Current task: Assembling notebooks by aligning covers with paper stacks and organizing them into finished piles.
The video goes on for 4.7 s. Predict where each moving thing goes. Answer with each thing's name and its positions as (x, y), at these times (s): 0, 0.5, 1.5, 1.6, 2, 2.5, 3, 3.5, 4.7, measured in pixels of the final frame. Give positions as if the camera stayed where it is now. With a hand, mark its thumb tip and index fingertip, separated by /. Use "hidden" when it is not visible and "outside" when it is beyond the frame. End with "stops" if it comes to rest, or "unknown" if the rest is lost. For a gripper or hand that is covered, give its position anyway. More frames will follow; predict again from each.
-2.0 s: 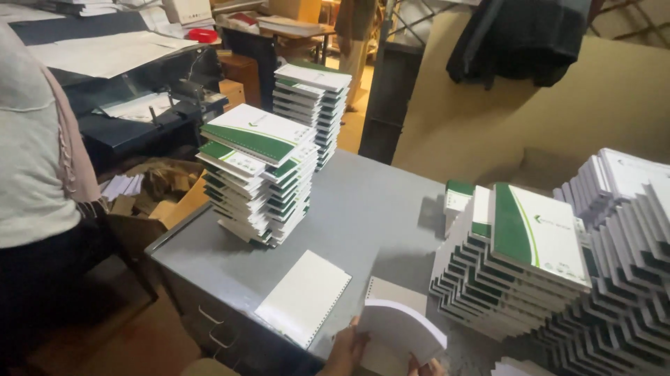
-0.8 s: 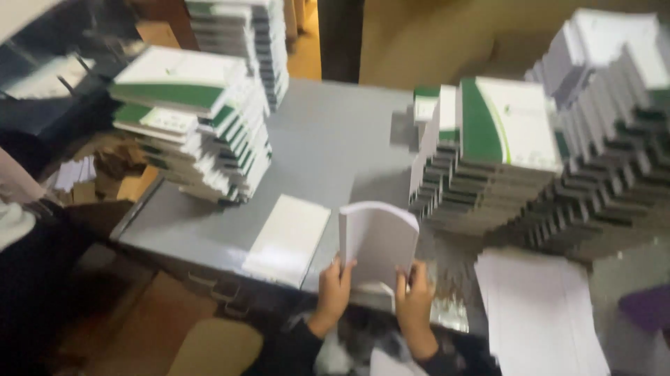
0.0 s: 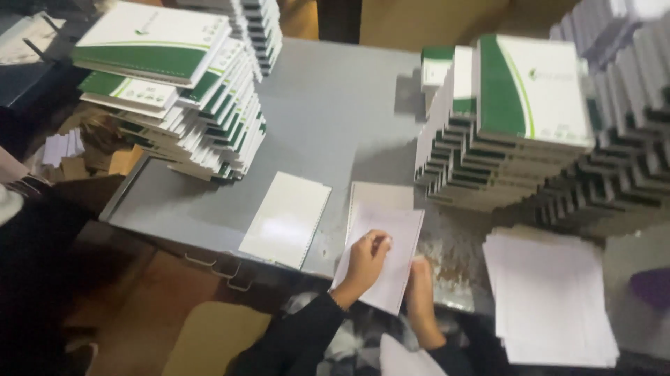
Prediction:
left hand: (387, 241)/(389, 240) (391, 245)/(393, 252) (386, 244)/(385, 222) (384, 244)/(393, 244) (393, 246)/(394, 245) (388, 243)/(387, 224) (393, 245)/(395, 243) (392, 245)/(394, 243) (386, 243)/(388, 238)
right hand: (414, 264)/(406, 272) (399, 258)/(405, 235) (393, 257)/(411, 236) stops

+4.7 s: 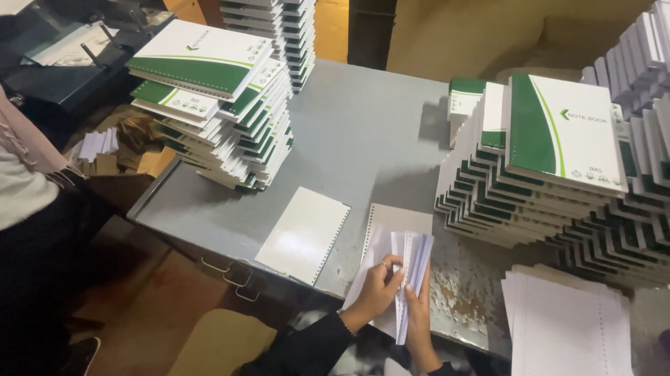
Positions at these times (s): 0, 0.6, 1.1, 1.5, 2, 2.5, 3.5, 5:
left hand: (403, 271)/(405, 266) (403, 272)/(407, 266) (401, 271)/(405, 265) (402, 269)/(406, 264) (404, 270)/(407, 265) (410, 273)/(415, 265) (416, 272)/(420, 265) (418, 273)/(424, 265)
right hand: (407, 284)/(426, 261) (408, 286)/(428, 262) (407, 283)/(425, 261) (406, 280)/(424, 256) (408, 281)/(425, 259) (410, 287)/(423, 264) (414, 299)/(424, 281) (423, 291)/(428, 276)

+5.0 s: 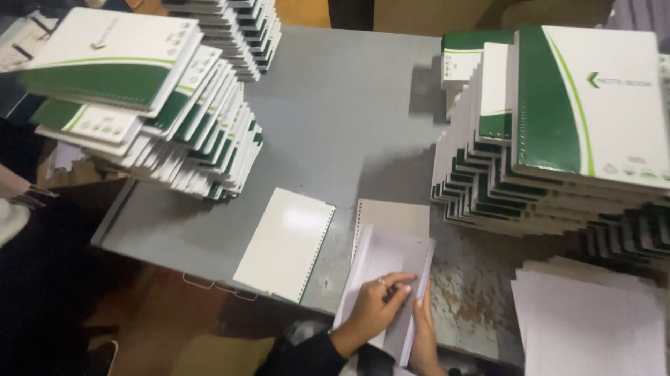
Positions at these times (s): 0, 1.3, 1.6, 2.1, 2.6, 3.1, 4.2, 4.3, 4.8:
stack of punched lined paper: (390, 292) (399, 273) (396, 288) (396, 289) (395, 273) (393, 273) (385, 284) (389, 285) (400, 288)
left hand: (408, 289)/(415, 278) (363, 286)/(361, 264) (363, 303)/(356, 265) (364, 298)/(364, 276) (363, 289)/(363, 267) (361, 285)/(358, 262) (364, 286)/(358, 278) (360, 278)/(355, 286) (369, 303)/(360, 281)
right hand: (418, 300)/(424, 277) (423, 291)/(438, 265) (422, 301)/(433, 274) (423, 302)/(424, 281) (418, 293)/(422, 281) (414, 293)/(423, 304) (408, 302)/(408, 286) (411, 305)/(410, 291) (426, 308)/(427, 300)

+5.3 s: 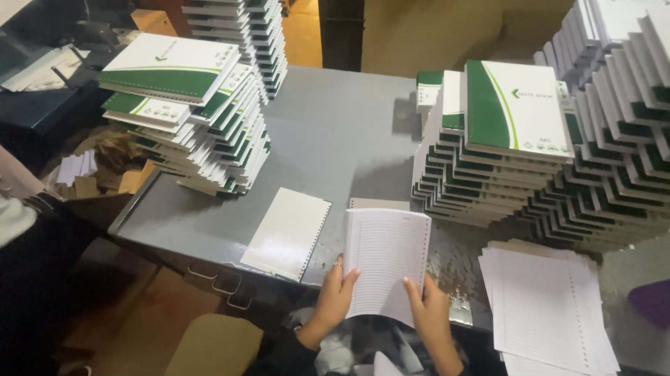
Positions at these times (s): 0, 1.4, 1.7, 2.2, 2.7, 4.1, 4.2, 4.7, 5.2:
left hand: (356, 268)/(355, 256) (357, 252)/(351, 236) (385, 257)/(388, 254) (389, 261)/(389, 256) (393, 255)/(394, 255) (386, 254)/(394, 249) (386, 253)/(394, 254) (393, 255)/(395, 254) (393, 255)/(395, 254)
right hand: (408, 281)/(409, 277) (402, 282)/(404, 271) (399, 279)/(402, 270) (400, 269)/(404, 253) (389, 266)/(408, 246) stops

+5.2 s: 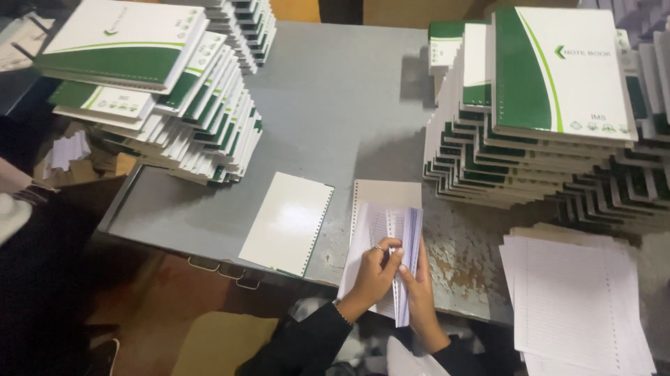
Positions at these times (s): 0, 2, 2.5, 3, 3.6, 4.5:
stack of punched lined paper: (390, 262) (385, 247) (384, 244) (384, 240) (394, 258) (395, 263)

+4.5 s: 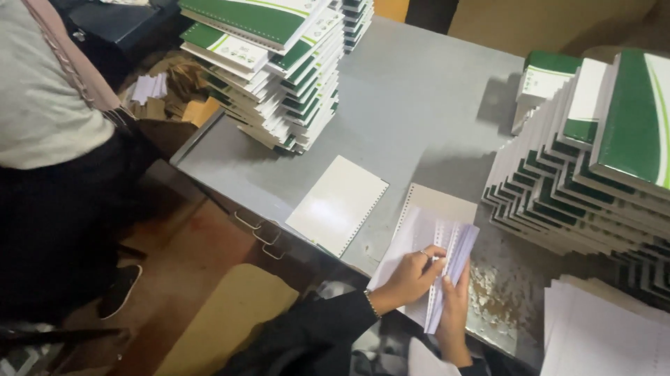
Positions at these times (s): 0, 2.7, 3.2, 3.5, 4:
stack of punched lined paper: (434, 267) (433, 243) (431, 243) (430, 239) (436, 263)

